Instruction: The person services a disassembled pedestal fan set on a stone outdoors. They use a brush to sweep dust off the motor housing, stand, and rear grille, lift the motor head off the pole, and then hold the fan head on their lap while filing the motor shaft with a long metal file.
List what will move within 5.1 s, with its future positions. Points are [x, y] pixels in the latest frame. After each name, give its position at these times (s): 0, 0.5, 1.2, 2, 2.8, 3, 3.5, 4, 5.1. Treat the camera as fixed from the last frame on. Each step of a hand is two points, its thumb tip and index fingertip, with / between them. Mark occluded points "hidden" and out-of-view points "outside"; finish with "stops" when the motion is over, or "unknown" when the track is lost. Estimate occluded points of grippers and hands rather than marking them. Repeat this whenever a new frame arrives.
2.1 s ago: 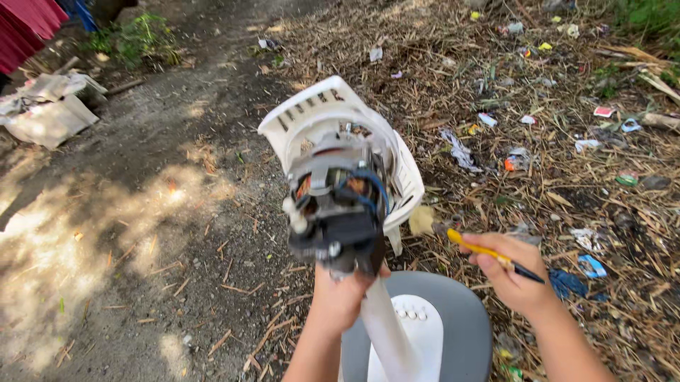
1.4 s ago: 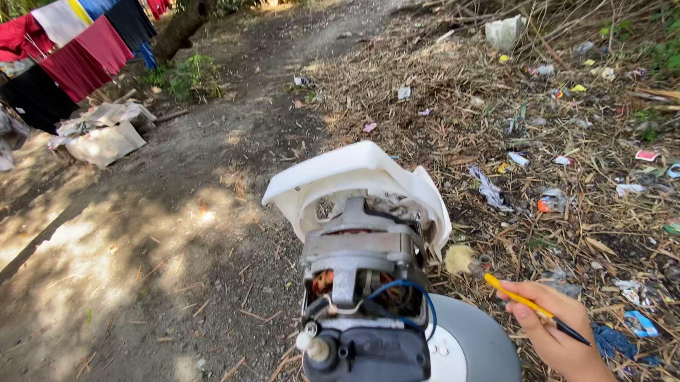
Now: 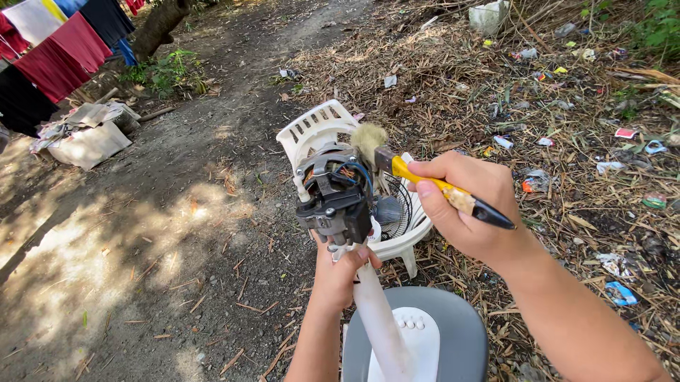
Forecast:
white and grey pedestal fan with exposed motor: [338, 210] [361, 210] [349, 205] [349, 204] [362, 204] [348, 203] [346, 203] [339, 208] [331, 204]
yellow-handled paintbrush: [420, 177] [399, 137] [460, 157] [436, 160] [408, 129] [409, 145] [401, 151] [392, 144] [435, 236]
left hand: [363, 256]/[355, 223] [378, 256]/[363, 225] [371, 249]/[361, 218] [370, 253]/[347, 219] [377, 253]/[356, 212] [371, 252]/[357, 215] [366, 250]/[355, 215] [363, 249]/[360, 223] [354, 244]/[342, 221]
right hand: [421, 185]/[417, 171] [400, 137]/[394, 133] [473, 145]/[457, 146] [441, 167]/[432, 158] [405, 138]/[406, 138] [401, 148]/[399, 144] [392, 158]/[393, 155] [384, 148]/[381, 144] [438, 239]/[430, 231]

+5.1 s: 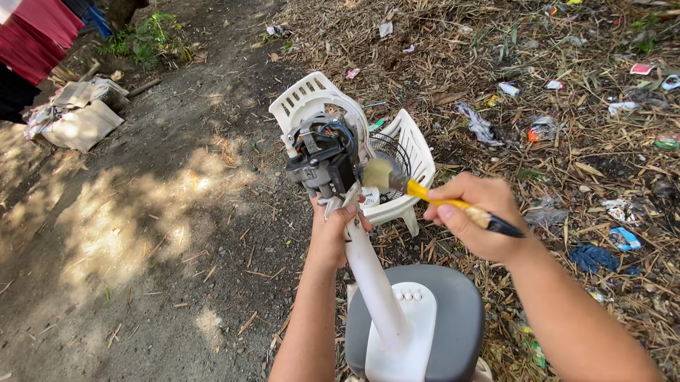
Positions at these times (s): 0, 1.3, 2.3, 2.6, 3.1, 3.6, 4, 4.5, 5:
white and grey pedestal fan with exposed motor: [326, 170] [326, 172] [391, 263] [414, 276] [422, 268] [446, 273] [422, 273] [415, 284] [422, 280]
yellow-handled paintbrush: [433, 196] [386, 197] [487, 204] [486, 205] [513, 195] [496, 153] [488, 163] [485, 167] [503, 165]
left hand: [352, 209]/[339, 186] [352, 209]/[337, 189] [386, 286]/[372, 219] [378, 259]/[388, 222] [417, 302]/[381, 225] [434, 303]/[410, 224] [420, 312]/[378, 225] [410, 320]/[371, 231] [413, 312]/[372, 223]
right hand: [436, 200]/[428, 192] [391, 209]/[389, 202] [484, 219]/[482, 211] [490, 223]/[485, 212] [512, 217]/[511, 206] [499, 208]/[514, 183] [469, 210]/[490, 198] [463, 228]/[491, 206] [478, 225]/[504, 204]

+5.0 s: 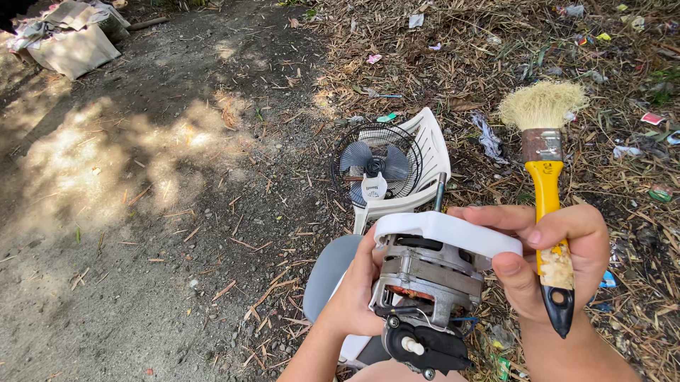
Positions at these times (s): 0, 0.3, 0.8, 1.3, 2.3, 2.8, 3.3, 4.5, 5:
white and grey pedestal fan with exposed motor: [427, 292] [427, 292] [423, 280] [423, 287] [409, 274] [422, 266] [448, 280] [428, 272] [427, 306]
yellow-handled paintbrush: [547, 196] [553, 197] [640, 232] [599, 295] [565, 308] [602, 295] [590, 288] [520, 245] [612, 306]
left hand: [407, 319]/[379, 220] [406, 321]/[381, 221] [405, 310]/[377, 219] [408, 314]/[379, 223] [400, 303]/[366, 218] [399, 297]/[370, 215] [419, 306]/[397, 224] [407, 300]/[384, 231] [402, 321]/[380, 254]
right hand: [507, 253]/[535, 235] [515, 256]/[545, 233] outside/[654, 260] [645, 346]/[637, 308] [580, 337]/[561, 314] [622, 329]/[608, 305] [610, 322]/[593, 298] [540, 272]/[523, 252] [677, 377]/[631, 339]

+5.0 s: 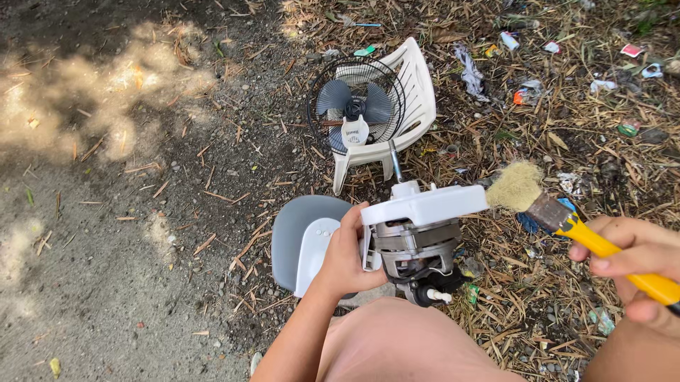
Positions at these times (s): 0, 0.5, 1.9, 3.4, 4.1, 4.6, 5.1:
white and grey pedestal fan with exposed motor: [412, 249] [411, 254] [420, 250] [420, 258] [415, 276] [399, 281] [380, 295]
yellow-handled paintbrush: [590, 240] [593, 269] [483, 205] [475, 217] [619, 238] [555, 109] [466, 101]
left hand: [388, 265]/[365, 202] [390, 269]/[363, 205] [390, 276]/[375, 202] [390, 281]/[379, 210] [389, 284]/[368, 214] [380, 294]/[360, 218] [366, 307]/[340, 228]
right hand: [641, 299]/[604, 269] [636, 309]/[634, 287] [504, 219]/[480, 207] [502, 231]/[476, 213] [660, 269]/[639, 240] [579, 79]/[567, 76] [475, 68]/[468, 70]

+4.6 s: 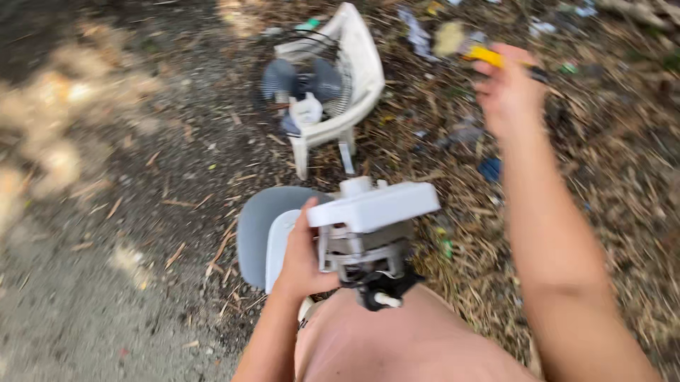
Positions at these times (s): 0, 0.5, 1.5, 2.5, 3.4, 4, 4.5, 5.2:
white and grey pedestal fan with exposed motor: [367, 253] [350, 270] [397, 283] [341, 241] [303, 244] [263, 195] [301, 180] [273, 161]
yellow-handled paintbrush: [487, 55] [402, 61] [445, 181] [415, 166] [387, 166] [330, 211] [355, 195] [352, 190]
left hand: [351, 269]/[318, 199] [339, 284]/[298, 212] [368, 286]/[338, 214] [334, 264]/[307, 189] [318, 236]/[311, 178] [294, 200]/[271, 166] [320, 204]/[298, 167] [295, 193]/[272, 158]
right hand: [503, 20]/[493, 20] [404, 24]/[399, 28] [441, 165]/[437, 166] [398, 214]/[421, 179] [371, 212]/[391, 188] [318, 241]/[308, 208] [335, 208]/[339, 181] [359, 207]/[349, 192]

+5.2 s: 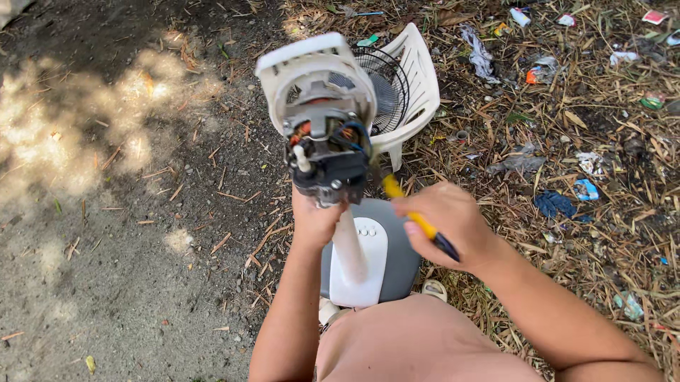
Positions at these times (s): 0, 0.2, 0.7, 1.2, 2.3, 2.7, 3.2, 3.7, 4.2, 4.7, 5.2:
white and grey pedestal fan with exposed motor: [328, 168] [320, 165] [321, 164] [319, 161] [319, 155] [328, 143] [349, 142] [357, 151] [362, 157] [375, 165] [392, 156]
yellow-handled paintbrush: [406, 206] [406, 212] [390, 207] [385, 193] [371, 192] [386, 180] [439, 174] [408, 112] [398, 111] [370, 108] [422, 76]
left hand: [345, 201]/[328, 165] [339, 198]/[330, 168] [339, 197]/[333, 167] [338, 197]/[334, 171] [330, 193]/[313, 158] [337, 185]/[309, 146] [353, 184]/[316, 141] [365, 194]/[340, 139] [374, 194]/[342, 138] [381, 193]/[341, 140] [397, 190]/[352, 138]
right hand: [410, 224]/[402, 208] [405, 230]/[396, 215] [389, 216]/[383, 202] [383, 201]/[379, 190] [361, 193]/[369, 186] [375, 184]/[380, 178] [437, 183]/[437, 167] [419, 137]/[420, 122] [407, 138]/[391, 118] [381, 121]/[374, 103] [426, 85]/[423, 71]

